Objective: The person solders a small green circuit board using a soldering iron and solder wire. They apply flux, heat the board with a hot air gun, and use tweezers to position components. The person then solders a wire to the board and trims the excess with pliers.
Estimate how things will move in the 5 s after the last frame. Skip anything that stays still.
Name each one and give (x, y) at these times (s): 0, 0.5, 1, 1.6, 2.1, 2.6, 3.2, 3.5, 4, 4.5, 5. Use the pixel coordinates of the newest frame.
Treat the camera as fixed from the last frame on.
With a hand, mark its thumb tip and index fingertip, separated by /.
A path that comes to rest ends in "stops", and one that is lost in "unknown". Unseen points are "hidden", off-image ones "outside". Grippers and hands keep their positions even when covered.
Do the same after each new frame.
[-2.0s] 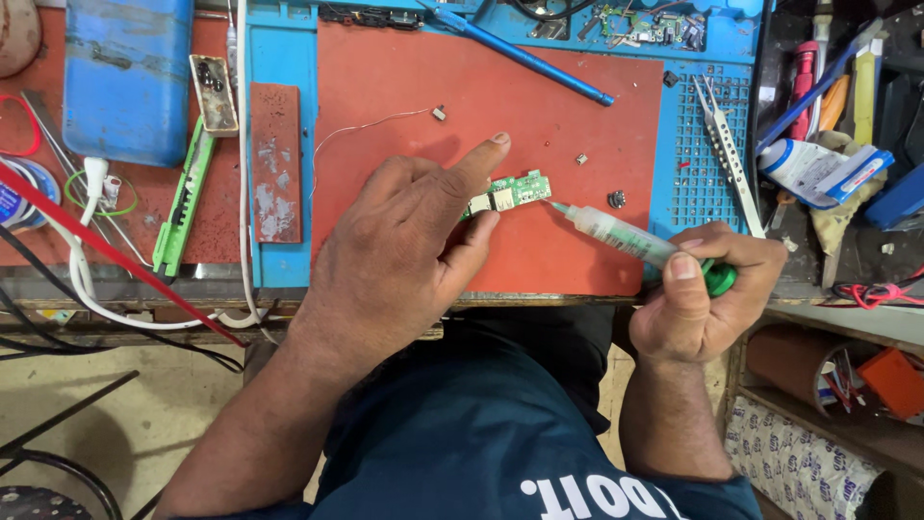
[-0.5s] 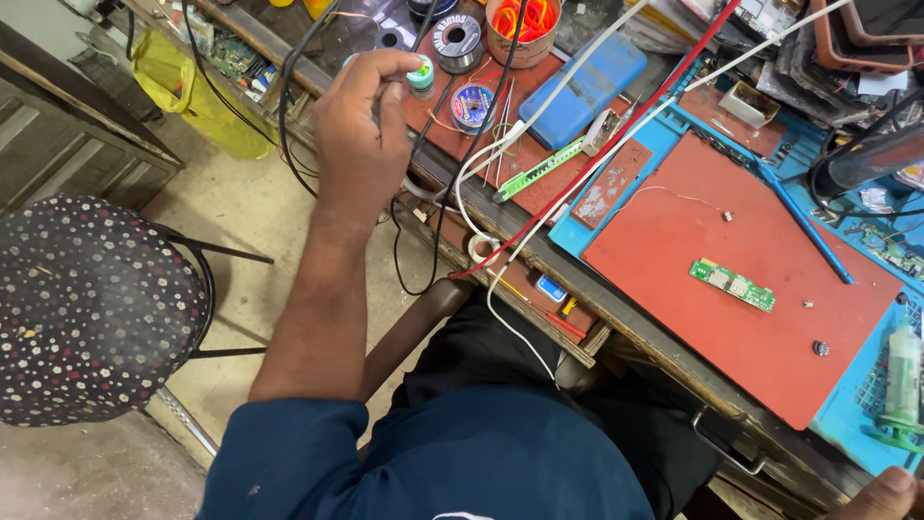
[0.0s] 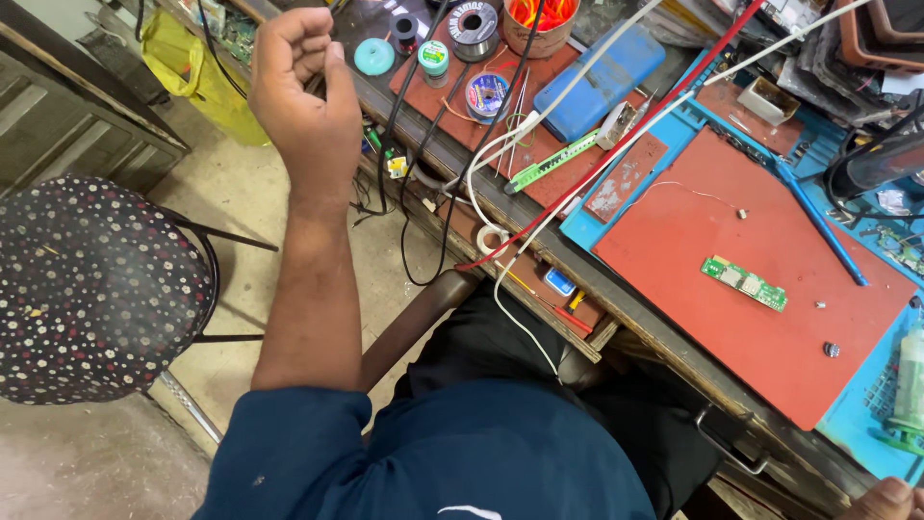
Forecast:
teal spool of copper solder wick: (374, 56) (366, 75) (348, 65) (675, 398) (676, 405) (673, 422) (786, 421) (860, 420) (832, 334) (781, 313) (758, 302)
left hand: (334, 48)/(324, 25) (378, 81)/(357, 35) (347, 68)/(340, 22) (633, 420)/(674, 405) (634, 423)/(681, 410) (688, 448)/(687, 433) (754, 466)/(791, 467) (833, 410)/(844, 404) (845, 341)/(846, 327) (814, 327)/(805, 319) (791, 320)/(785, 319)
right hand: (873, 480)/(896, 484) (857, 484)/(885, 486) (749, 449)/(771, 458) (765, 500)/(723, 460) (703, 463)/(707, 452) (695, 457)/(699, 448) (781, 485)/(779, 487) outside outside outside outside

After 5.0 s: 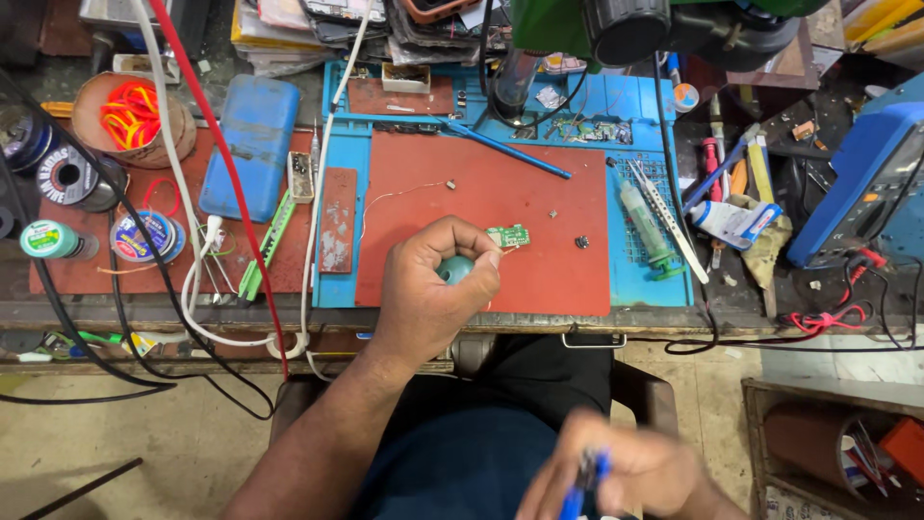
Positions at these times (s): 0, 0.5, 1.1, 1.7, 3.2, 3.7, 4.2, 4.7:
teal spool of copper solder wick: (456, 270) (454, 274) (457, 277) (459, 279) (376, 409) (176, 485) outside (429, 368)
blue-handled cutting pliers: (585, 485) (580, 308) (537, 287) (542, 288) (702, 194) stops
left hand: (495, 259)/(492, 261) (492, 261)/(492, 258) (493, 266)/(496, 262) (493, 267)/(495, 264) (415, 383)/(406, 369) (204, 444)/(200, 434) (124, 486)/(114, 479) (471, 353)/(471, 359)
right hand: (624, 493)/(585, 485) (571, 320)/(574, 279) (535, 304)/(528, 254) (538, 300)/(540, 278) (438, 356)/(432, 345) unknown

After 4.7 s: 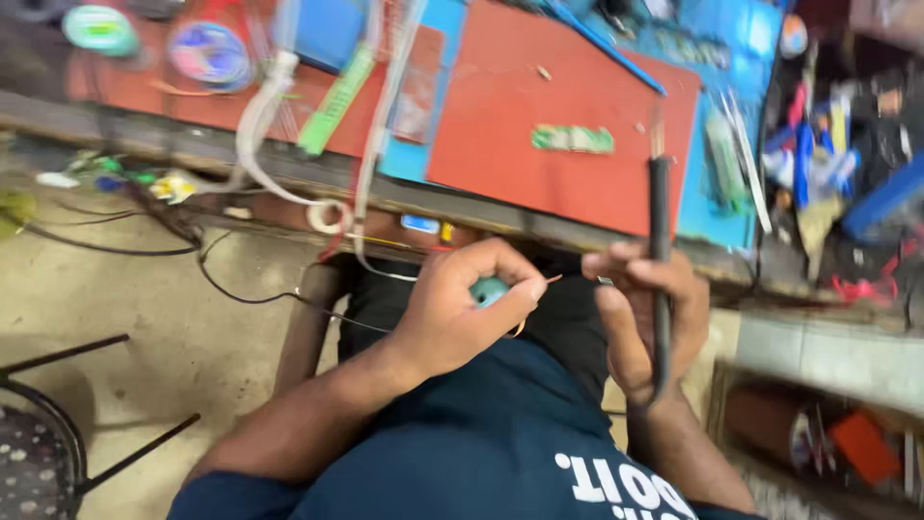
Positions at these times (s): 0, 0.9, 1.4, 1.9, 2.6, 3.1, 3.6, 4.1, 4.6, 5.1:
small green circuit board: (573, 140) (573, 140) (573, 140) (557, 172) (564, 159) (564, 164) stops
teal spool of copper solder wick: (488, 293) hidden hidden hidden hidden hidden (532, 202) hidden hidden hidden
gray and black soldering iron: (660, 253) (668, 255) (655, 250) (622, 144) (710, 230) (680, 284) (663, 293) (660, 297) (691, 277) (644, 302)
left hand: (536, 286)/(532, 292) (566, 309)/(595, 295) (572, 288)/(579, 284) (564, 201)/(565, 189) stops
right hand: (610, 296)/(631, 270) (600, 298)/(647, 272) (600, 284)/(635, 259) (584, 191)/(602, 163) (724, 259)/(726, 219) (657, 269)/(659, 244) (631, 264)/(640, 244) (622, 267)/(638, 250) (657, 255)/(674, 240) (604, 264)/(608, 241)

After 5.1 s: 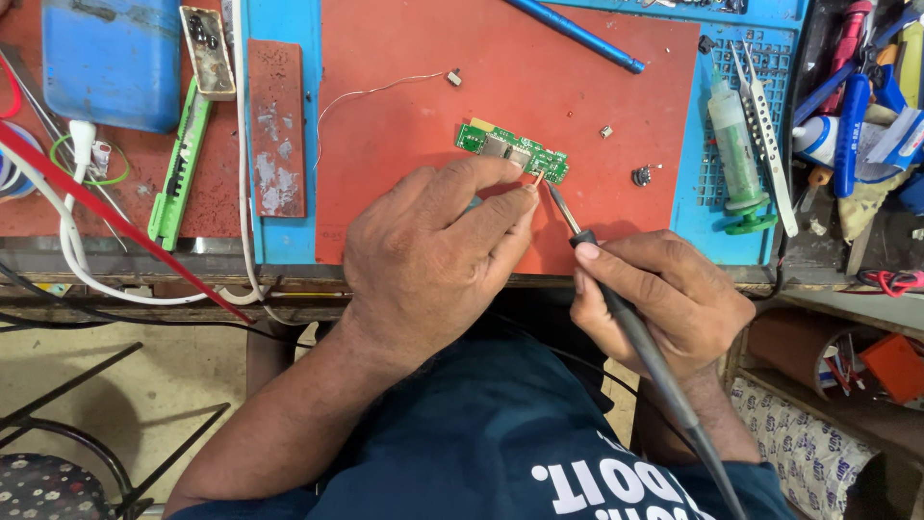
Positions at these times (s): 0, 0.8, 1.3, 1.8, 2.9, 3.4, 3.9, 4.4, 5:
gray and black soldering iron: (631, 325) (618, 324) (614, 316) (616, 316) (645, 310) (655, 310) (647, 307) (633, 299) (625, 295)
left hand: (526, 207)/(527, 188) (530, 208)/(527, 192) (532, 207)/(529, 190) (535, 208)/(530, 191) (523, 197)/(517, 183) (520, 195)/(524, 176) (506, 200)/(514, 179) (508, 194)/(514, 172) (522, 194)/(516, 175)
right hand: (583, 266)/(586, 243) (571, 261)/(582, 241) (569, 258)/(583, 236) (572, 258)/(585, 235) (596, 257)/(620, 231) (602, 250)/(621, 227) (593, 245)/(608, 222) (579, 245)/(591, 217) (574, 245)/(589, 217)

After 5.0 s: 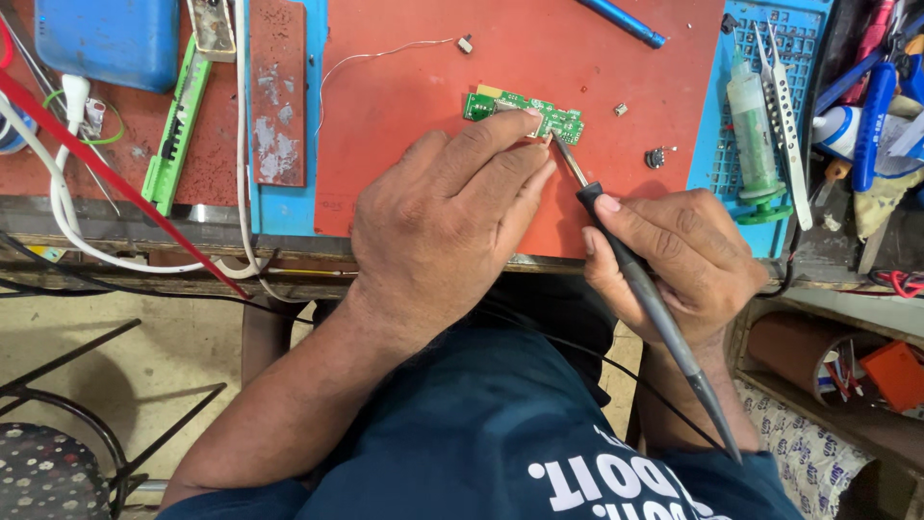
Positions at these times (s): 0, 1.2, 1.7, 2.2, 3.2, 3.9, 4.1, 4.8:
small green circuit board: (524, 114) (524, 112) (526, 113) (525, 114) (528, 116) (528, 116) (528, 116) (540, 95)
gray and black soldering iron: (640, 282) (645, 274) (643, 275) (644, 278) (698, 265) (668, 332) (662, 325) (610, 172)
left hand: (540, 173)/(535, 153) (541, 169)/(533, 139) (538, 155)/(533, 105) (535, 159)/(525, 120) (541, 206)/(529, 197) (519, 340)/(556, 329) (510, 343)/(565, 329) (539, 173)/(534, 157)
right hand: (589, 230)/(607, 201) (590, 222)/(615, 190) (587, 223)/(611, 191) (586, 225)/(613, 193) (627, 235)/(678, 193) (591, 310)/(639, 268) (584, 306)/(623, 261) (574, 147)/(604, 110)

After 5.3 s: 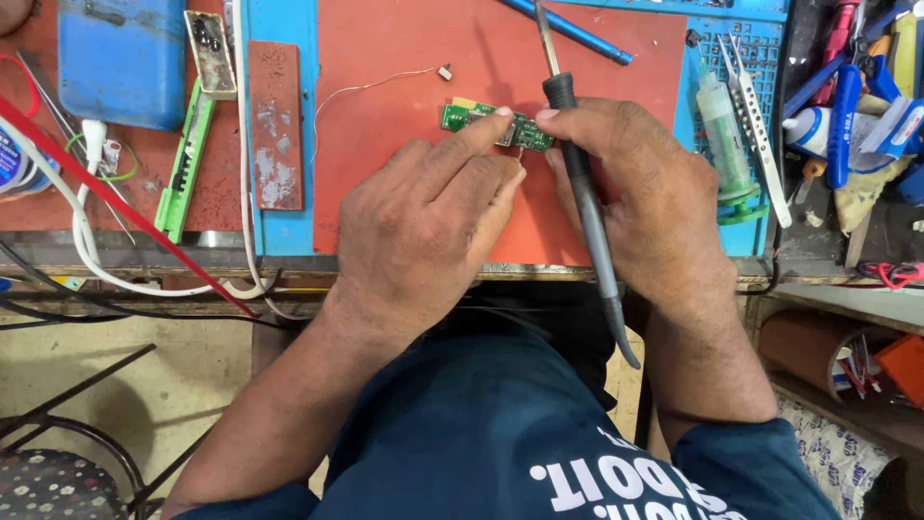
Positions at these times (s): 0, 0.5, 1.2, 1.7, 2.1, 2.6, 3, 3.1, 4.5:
gray and black soldering iron: (580, 181) (685, 273) (629, 282) (623, 282) (616, 284) stops
right hand: (548, 149)/(554, 122) (652, 237)/(656, 187) (565, 225)/(563, 202) (566, 230)/(558, 207) (561, 233)/(556, 212) (559, 233)/(557, 213) (559, 236)/(557, 213) (559, 236)/(558, 213) (563, 242)/(561, 217)

